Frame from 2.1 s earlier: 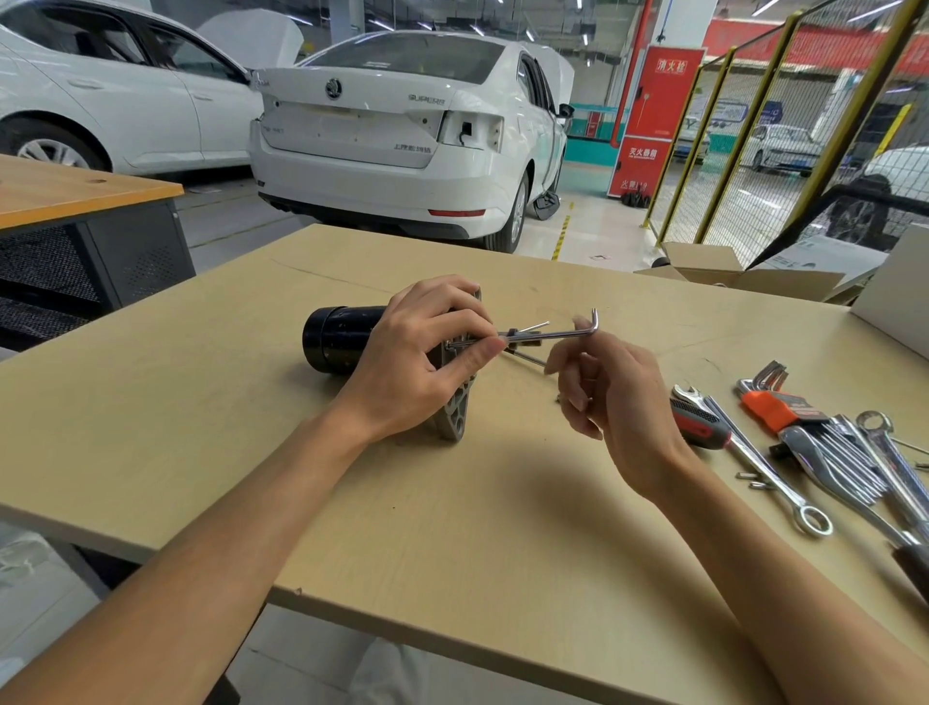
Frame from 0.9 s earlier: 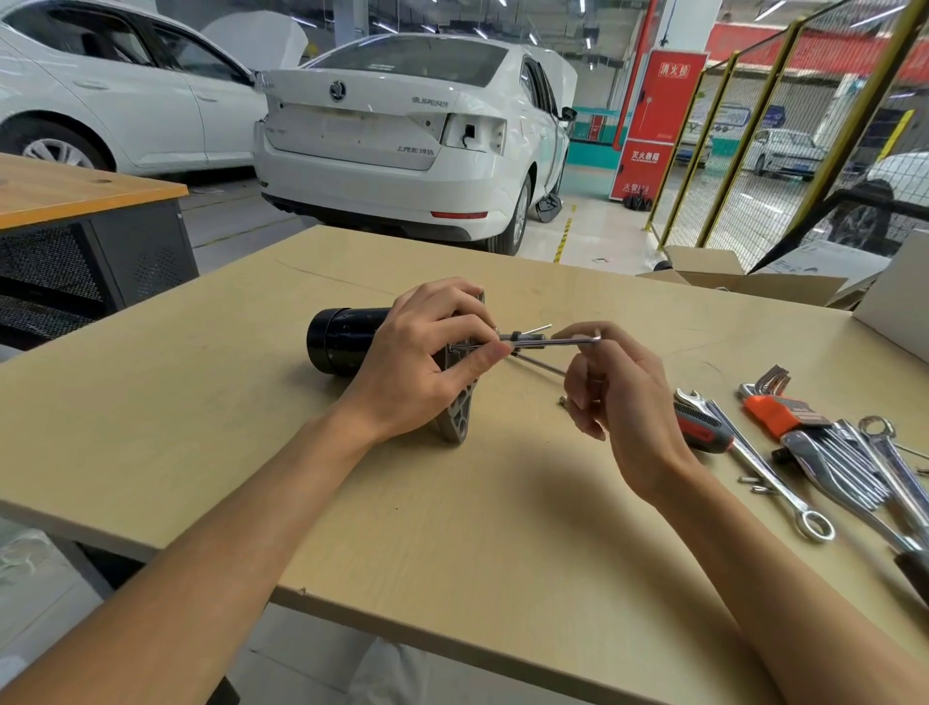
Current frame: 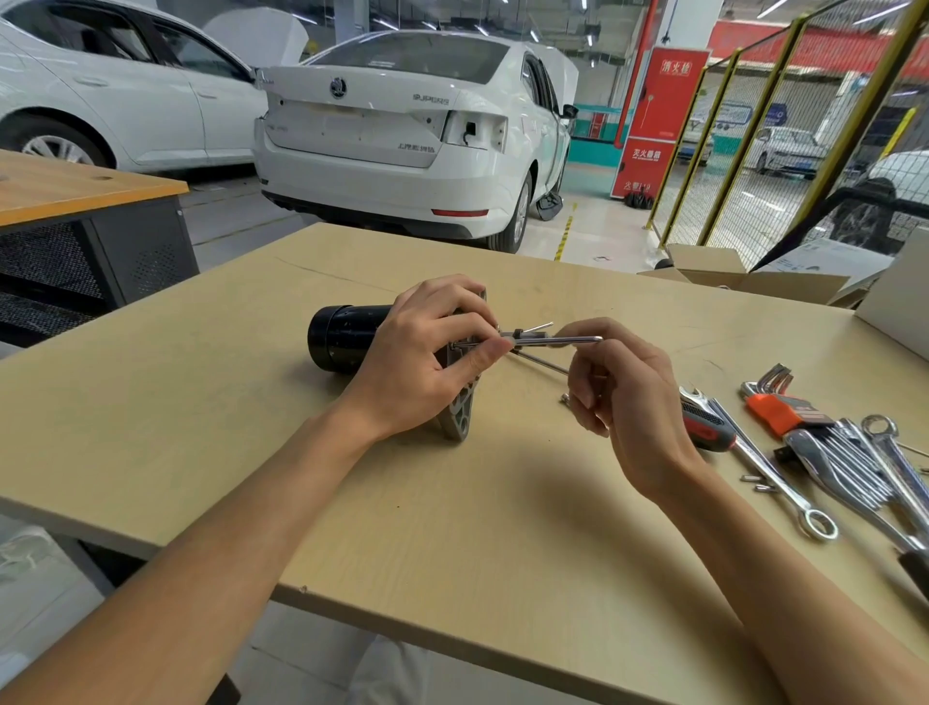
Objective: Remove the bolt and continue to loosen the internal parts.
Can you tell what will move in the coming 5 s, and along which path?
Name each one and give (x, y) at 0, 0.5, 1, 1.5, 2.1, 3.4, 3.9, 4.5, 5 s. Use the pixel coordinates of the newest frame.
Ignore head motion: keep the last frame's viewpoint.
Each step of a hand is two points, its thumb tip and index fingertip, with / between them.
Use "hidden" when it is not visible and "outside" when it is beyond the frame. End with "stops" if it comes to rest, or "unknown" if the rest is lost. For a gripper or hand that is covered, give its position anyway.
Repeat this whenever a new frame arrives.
right hand: (584, 355)/(551, 350) (595, 320)/(565, 377) (585, 363)/(551, 365) (591, 317)/(564, 381) (588, 354)/(555, 383) (592, 328)/(571, 388) (584, 366)/(549, 375) (594, 310)/(570, 379) (586, 344)/(572, 391)

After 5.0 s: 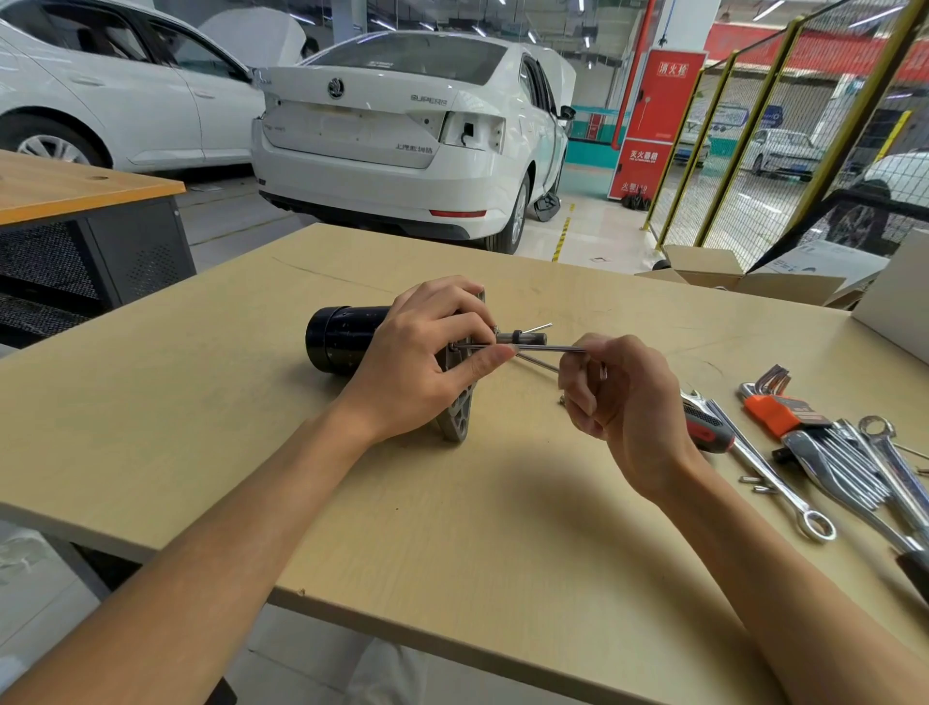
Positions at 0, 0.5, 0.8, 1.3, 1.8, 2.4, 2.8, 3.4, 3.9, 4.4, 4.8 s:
right hand: (585, 345)/(572, 392) (580, 360)/(544, 383) (573, 360)/(551, 357) (588, 314)/(559, 386) (593, 323)/(572, 390) (579, 361)/(559, 386) (577, 360)/(542, 357) (581, 377)/(547, 380) (576, 363)/(543, 358) (591, 322)/(566, 381) (581, 362)/(544, 382)

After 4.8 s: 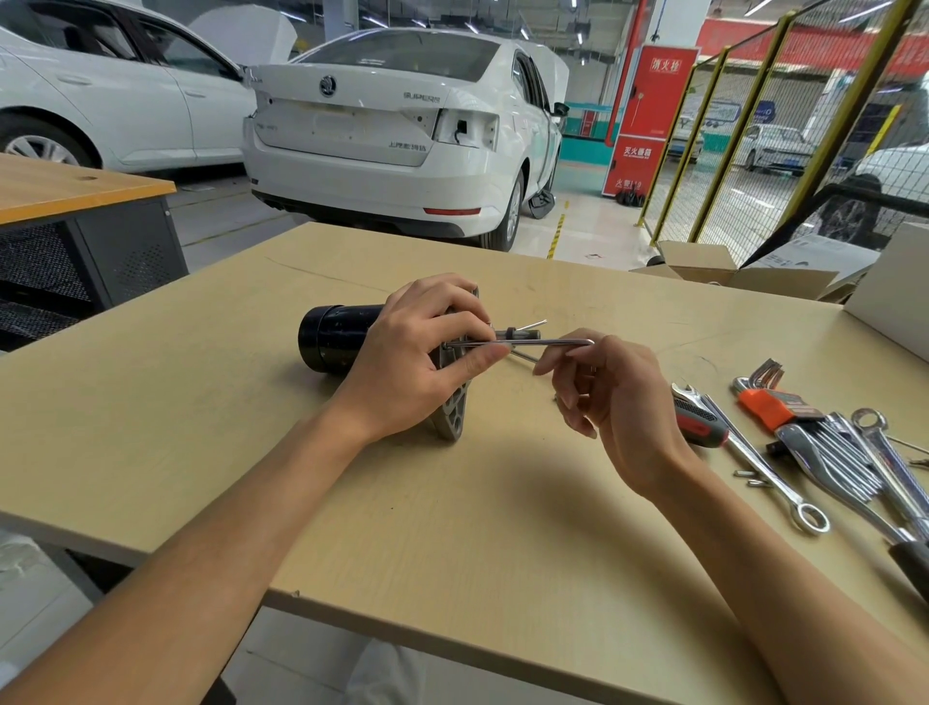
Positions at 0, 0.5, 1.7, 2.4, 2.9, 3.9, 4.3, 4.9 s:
right hand: (575, 358)/(538, 379) (567, 353)/(534, 362) (585, 344)/(549, 375) (570, 358)/(536, 364) (573, 338)/(545, 339) (594, 304)/(554, 378) (590, 310)/(567, 381) (574, 343)/(550, 381)

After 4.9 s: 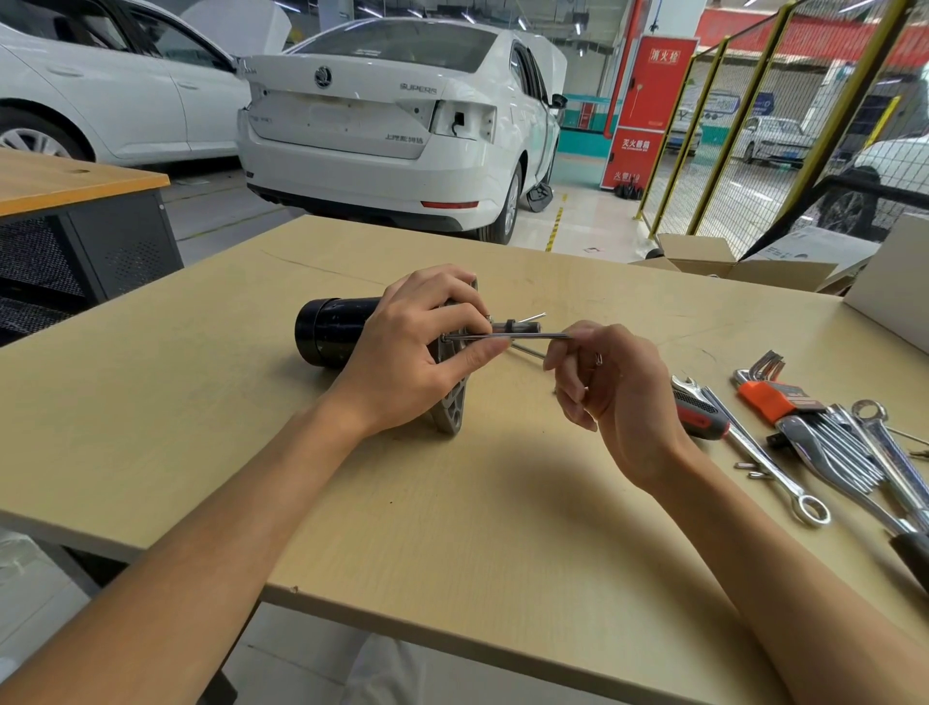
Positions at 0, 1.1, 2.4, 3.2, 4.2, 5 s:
right hand: (574, 335)/(550, 374) (568, 354)/(531, 359) (567, 326)/(549, 342) (570, 310)/(580, 364) (571, 337)/(549, 342) (590, 324)/(566, 359)

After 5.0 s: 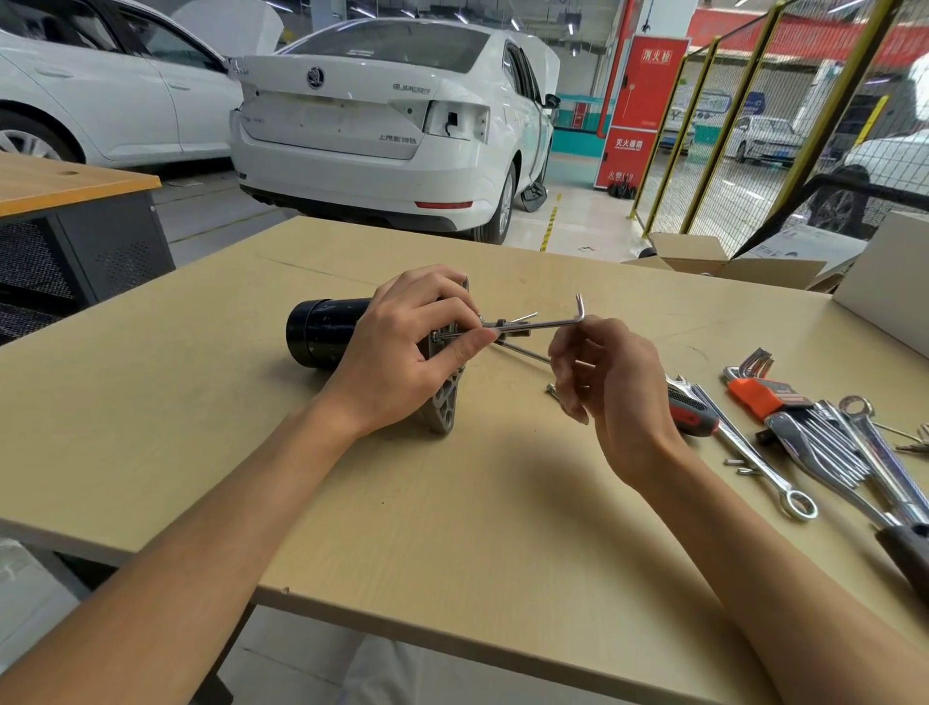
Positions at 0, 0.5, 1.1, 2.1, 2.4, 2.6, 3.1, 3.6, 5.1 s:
right hand: (580, 323)/(556, 358) (572, 312)/(565, 361) (561, 341)/(544, 355) (578, 294)/(557, 370) (574, 324)/(549, 363) (569, 340)/(539, 353) (565, 341)/(548, 332) (592, 296)/(545, 347) (580, 303)/(566, 363)

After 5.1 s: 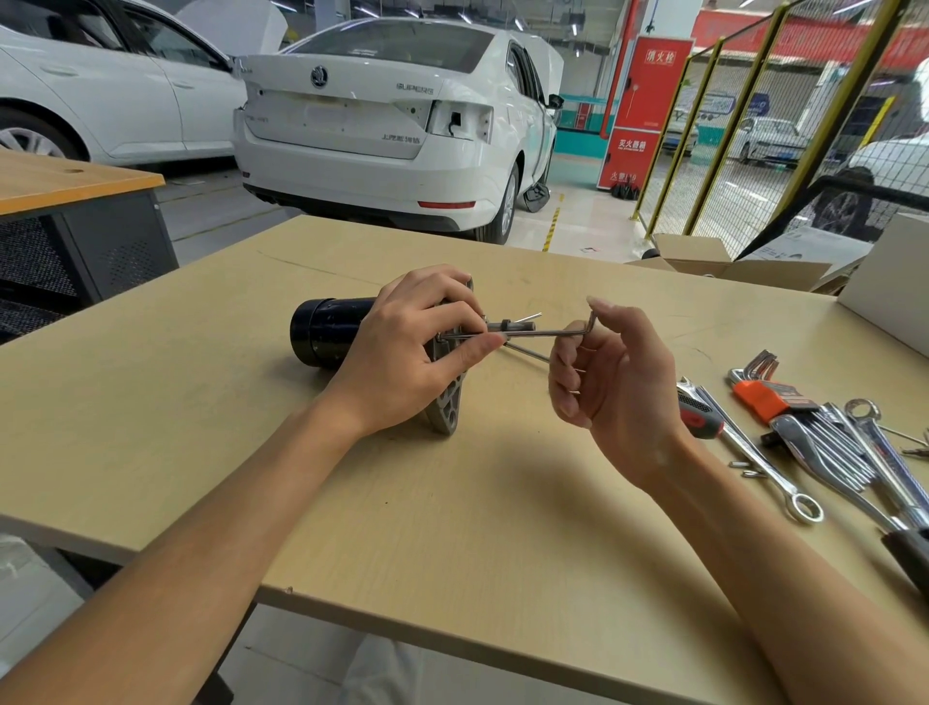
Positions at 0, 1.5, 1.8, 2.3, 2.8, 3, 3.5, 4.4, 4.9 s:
right hand: (585, 304)/(571, 364) (589, 313)/(557, 378) (578, 348)/(540, 379) (573, 340)/(545, 337) (582, 327)/(540, 383) (580, 359)/(535, 364) (570, 335)/(545, 329) (571, 363)/(533, 356) (589, 314)/(538, 376)

